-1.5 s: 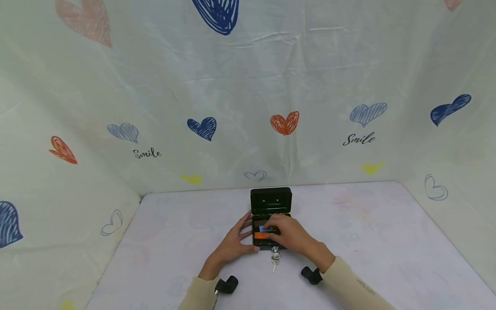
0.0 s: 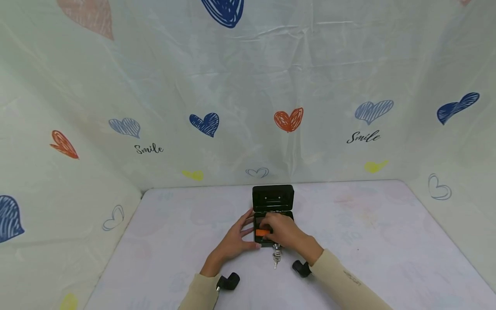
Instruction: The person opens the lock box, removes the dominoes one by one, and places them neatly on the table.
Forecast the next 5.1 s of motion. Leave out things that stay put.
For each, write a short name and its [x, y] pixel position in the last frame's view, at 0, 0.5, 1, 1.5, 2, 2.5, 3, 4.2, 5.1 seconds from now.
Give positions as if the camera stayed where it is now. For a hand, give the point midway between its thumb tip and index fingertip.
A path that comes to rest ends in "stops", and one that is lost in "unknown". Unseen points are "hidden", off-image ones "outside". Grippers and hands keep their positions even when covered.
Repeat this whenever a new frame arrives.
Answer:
orange domino: [263, 232] [264, 235] [267, 229] [287, 221] [308, 216] [319, 215] [324, 213] [329, 208] [331, 208]
right hand: [259, 236] [260, 238] [264, 232] [285, 226] [306, 221] [317, 218] [323, 216] [329, 210] [321, 212]

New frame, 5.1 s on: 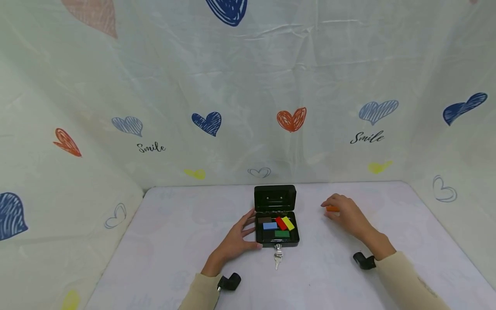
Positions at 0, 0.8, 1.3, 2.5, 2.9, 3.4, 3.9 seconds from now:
right hand: [324, 213] [289, 230] [281, 235] [278, 237] [278, 236] [278, 238] [277, 232]

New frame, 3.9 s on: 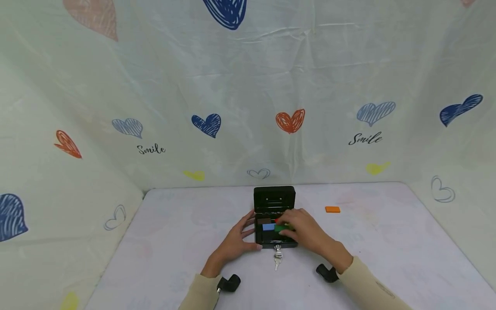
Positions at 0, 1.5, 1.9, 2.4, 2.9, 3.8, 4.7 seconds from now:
green domino: [281, 228] [332, 219] [337, 218] [335, 217] [335, 216] [334, 215] hidden
right hand: [277, 232] [329, 225] [333, 223] [332, 221] [332, 221] [332, 220] [314, 225]

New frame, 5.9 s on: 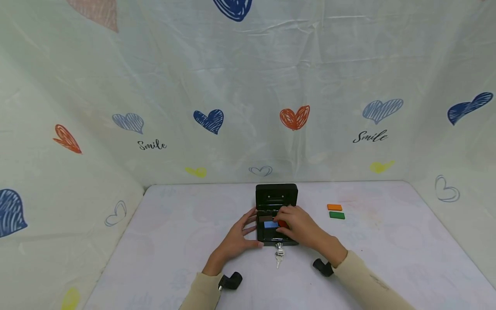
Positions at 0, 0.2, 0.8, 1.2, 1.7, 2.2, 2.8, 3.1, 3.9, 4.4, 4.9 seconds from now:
light blue domino: [271, 225] [271, 225] [271, 225] [270, 226] [270, 227] [271, 227] [293, 221] [307, 224] [334, 232] [340, 229] [340, 224]
right hand: [273, 230] [271, 230] [270, 230] [270, 229] [267, 231] [269, 230] [291, 226] [307, 229] [334, 236] [340, 234] [339, 229]

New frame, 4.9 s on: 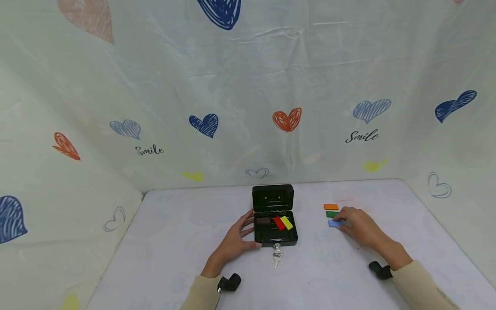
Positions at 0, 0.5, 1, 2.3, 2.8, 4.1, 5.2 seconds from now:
right hand: [336, 228] [335, 227] [335, 228] [295, 231] [283, 229] [264, 226] [262, 231]

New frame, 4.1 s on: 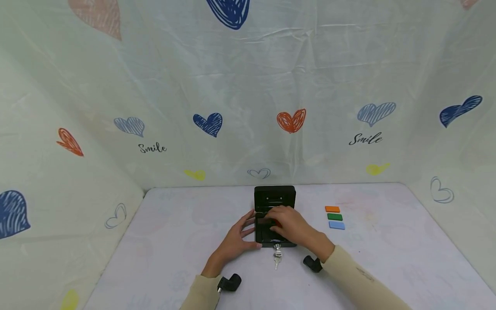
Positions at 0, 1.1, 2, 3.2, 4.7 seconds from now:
dark brown domino: [264, 221] [265, 225] [267, 226] [315, 229] [338, 232]
right hand: [265, 226] [263, 231] [262, 232] [310, 235] [333, 238]

